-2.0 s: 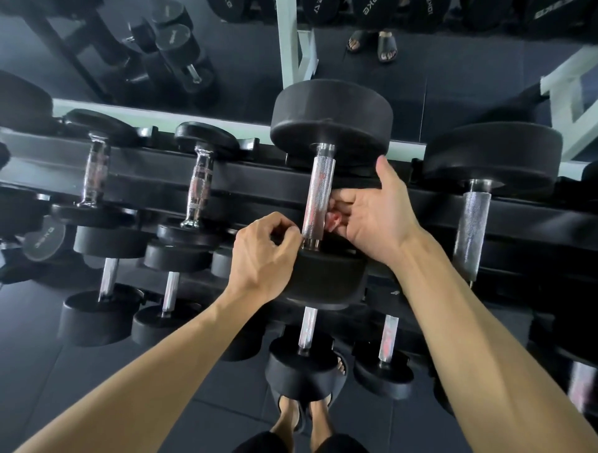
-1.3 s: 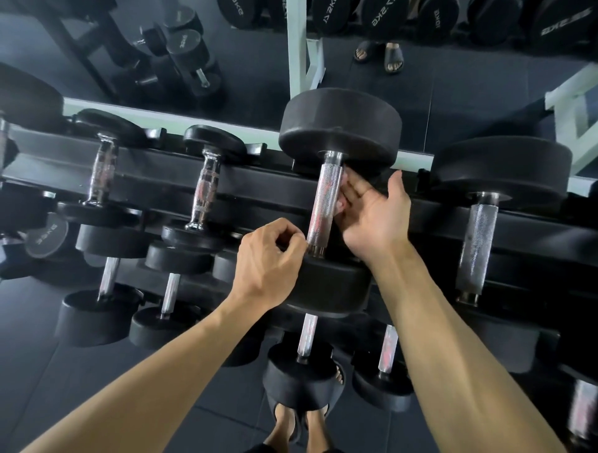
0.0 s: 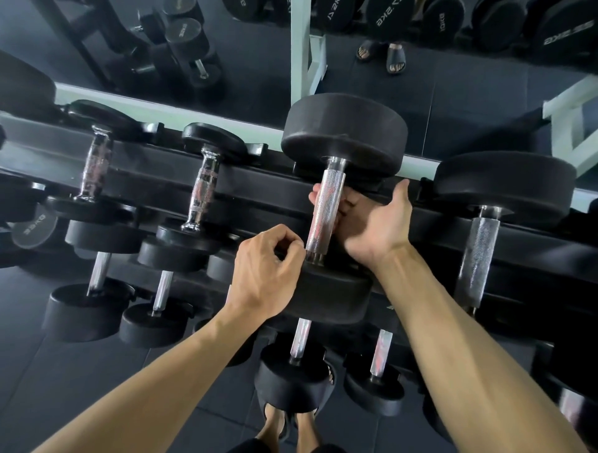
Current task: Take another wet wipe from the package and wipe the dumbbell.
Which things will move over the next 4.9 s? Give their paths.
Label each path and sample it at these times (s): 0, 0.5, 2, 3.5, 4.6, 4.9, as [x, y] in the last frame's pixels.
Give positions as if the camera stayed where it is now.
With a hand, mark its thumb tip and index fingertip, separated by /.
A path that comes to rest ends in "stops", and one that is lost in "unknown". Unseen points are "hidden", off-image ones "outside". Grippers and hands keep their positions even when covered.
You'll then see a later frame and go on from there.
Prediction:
pink and white wet wipe: [339, 212] [330, 252] [295, 193] [318, 204] [308, 231] [318, 182]
left hand: [292, 241]/[303, 253] [291, 241]/[300, 256] [299, 198]/[301, 189] [304, 198]/[324, 214] [300, 186]/[317, 239] [307, 189]/[325, 194]
right hand: [404, 178]/[318, 192] [381, 172]/[304, 222] [372, 259]/[369, 247] [331, 253]/[360, 249] [333, 254]/[352, 253] [332, 256]/[350, 253]

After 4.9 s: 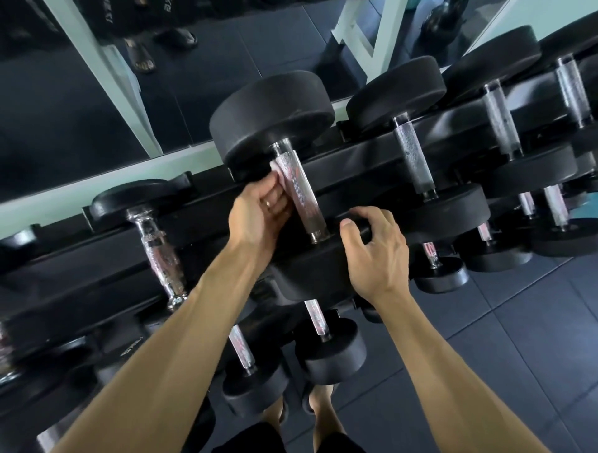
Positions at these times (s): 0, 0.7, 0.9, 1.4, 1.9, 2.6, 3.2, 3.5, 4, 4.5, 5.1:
pink and white wet wipe: [278, 173] [274, 162] [290, 200] [294, 204] [296, 199] [305, 210] [312, 223] [310, 206] [291, 166] [300, 168] [310, 178]
left hand: [273, 185]/[289, 180] [279, 172]/[287, 161] [297, 214]/[298, 203] [299, 211]/[300, 208] [299, 199]/[295, 200] [309, 217]/[301, 217] [310, 226]/[304, 226] [313, 205]/[311, 209] [283, 169]/[285, 165] [298, 166]/[305, 153] [313, 176]/[319, 168]

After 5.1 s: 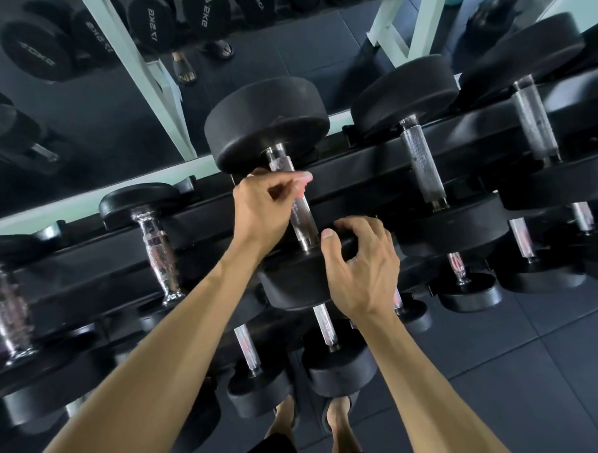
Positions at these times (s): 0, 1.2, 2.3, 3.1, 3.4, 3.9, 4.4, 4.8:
pink and white wet wipe: [300, 184] hidden hidden [233, 273] [156, 291] [181, 253] [157, 221] [173, 250]
left hand: [304, 182]/[310, 173] [326, 231]/[324, 231] [317, 232]/[322, 231] [244, 261]/[241, 267] [150, 285]/[156, 284] [153, 291]/[150, 298] [150, 295]/[155, 301] [149, 295]/[155, 303]
right hand: [331, 228]/[333, 224] [332, 268]/[374, 227] [337, 271]/[374, 226] [255, 282]/[252, 251] [157, 296]/[154, 279] [192, 254]/[179, 247] [160, 224]/[154, 218] [173, 248]/[169, 247]

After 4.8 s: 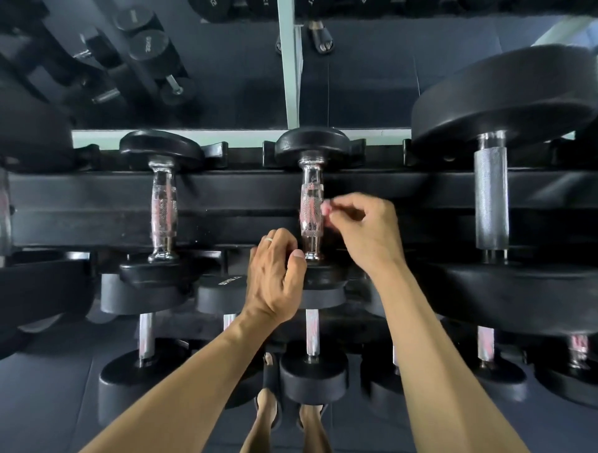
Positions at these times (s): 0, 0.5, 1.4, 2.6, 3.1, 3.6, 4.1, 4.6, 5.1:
pink and white wet wipe: [326, 209] [324, 199] [320, 244] [323, 226] [322, 209] [315, 233] [307, 219] [308, 180] [280, 209]
small black dumbbell with chrome handle: [311, 209] [311, 209] [311, 209] [311, 209] [306, 209] [301, 208] [291, 207] stops
left hand: [297, 246]/[293, 256] [292, 248]/[291, 256] [309, 258]/[294, 263] [295, 255]/[287, 262] [290, 253]/[285, 262] [312, 262]/[288, 261] [283, 253]/[274, 257] stops
right hand: [327, 207]/[323, 204] [322, 201]/[318, 196] [322, 241]/[318, 237] [323, 230]/[316, 219] [324, 215]/[314, 204] [316, 238]/[308, 229] [309, 223]/[300, 211] [304, 191]/[299, 175] [306, 225]/[287, 212]

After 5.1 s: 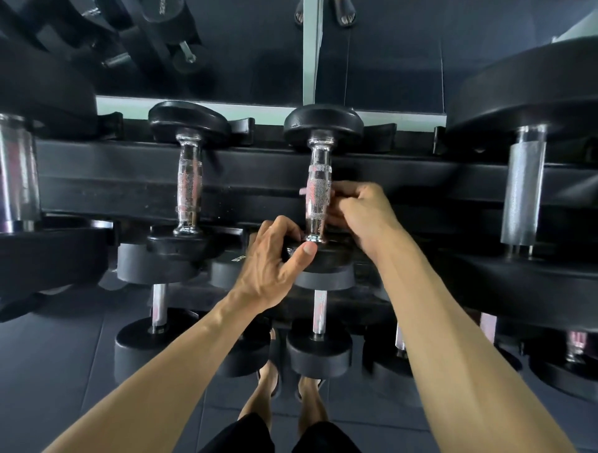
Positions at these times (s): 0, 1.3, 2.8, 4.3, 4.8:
pink and white wet wipe: [305, 191] [302, 175] [342, 156] [340, 224] [342, 224]
small black dumbbell with chrome handle: [318, 191] [335, 193] [353, 195] stops
left hand: [311, 238]/[298, 241] [312, 177]/[308, 176] [348, 159]/[344, 155] [342, 224]/[341, 219] [348, 229]/[341, 225]
right hand: [329, 209]/[312, 195] [349, 228]/[364, 213] [334, 250]/[374, 224] [334, 251]/[371, 225] [327, 250]/[369, 226]

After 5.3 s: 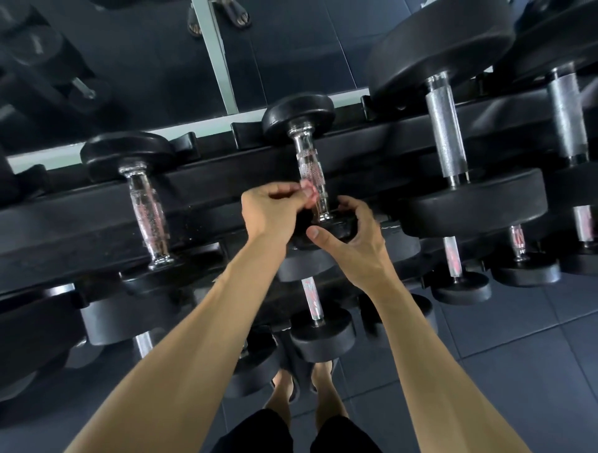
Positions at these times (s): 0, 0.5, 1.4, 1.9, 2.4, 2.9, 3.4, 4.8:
pink and white wet wipe: [308, 191] [308, 183] [303, 155] [309, 166] [311, 168] [311, 181] [305, 174] [314, 166]
left hand: [315, 192]/[307, 191] [313, 179]/[305, 179] [307, 147]/[302, 148] [311, 159]/[309, 163] [316, 168]/[309, 175] [318, 181]/[307, 187] [314, 170]/[306, 185] [322, 161]/[315, 165]
right hand: [308, 229]/[336, 198] [306, 231]/[335, 198] [301, 234]/[336, 195] [306, 237]/[340, 194] [303, 241]/[343, 191] [311, 237]/[331, 198] [305, 242]/[325, 201] [310, 244]/[335, 197]

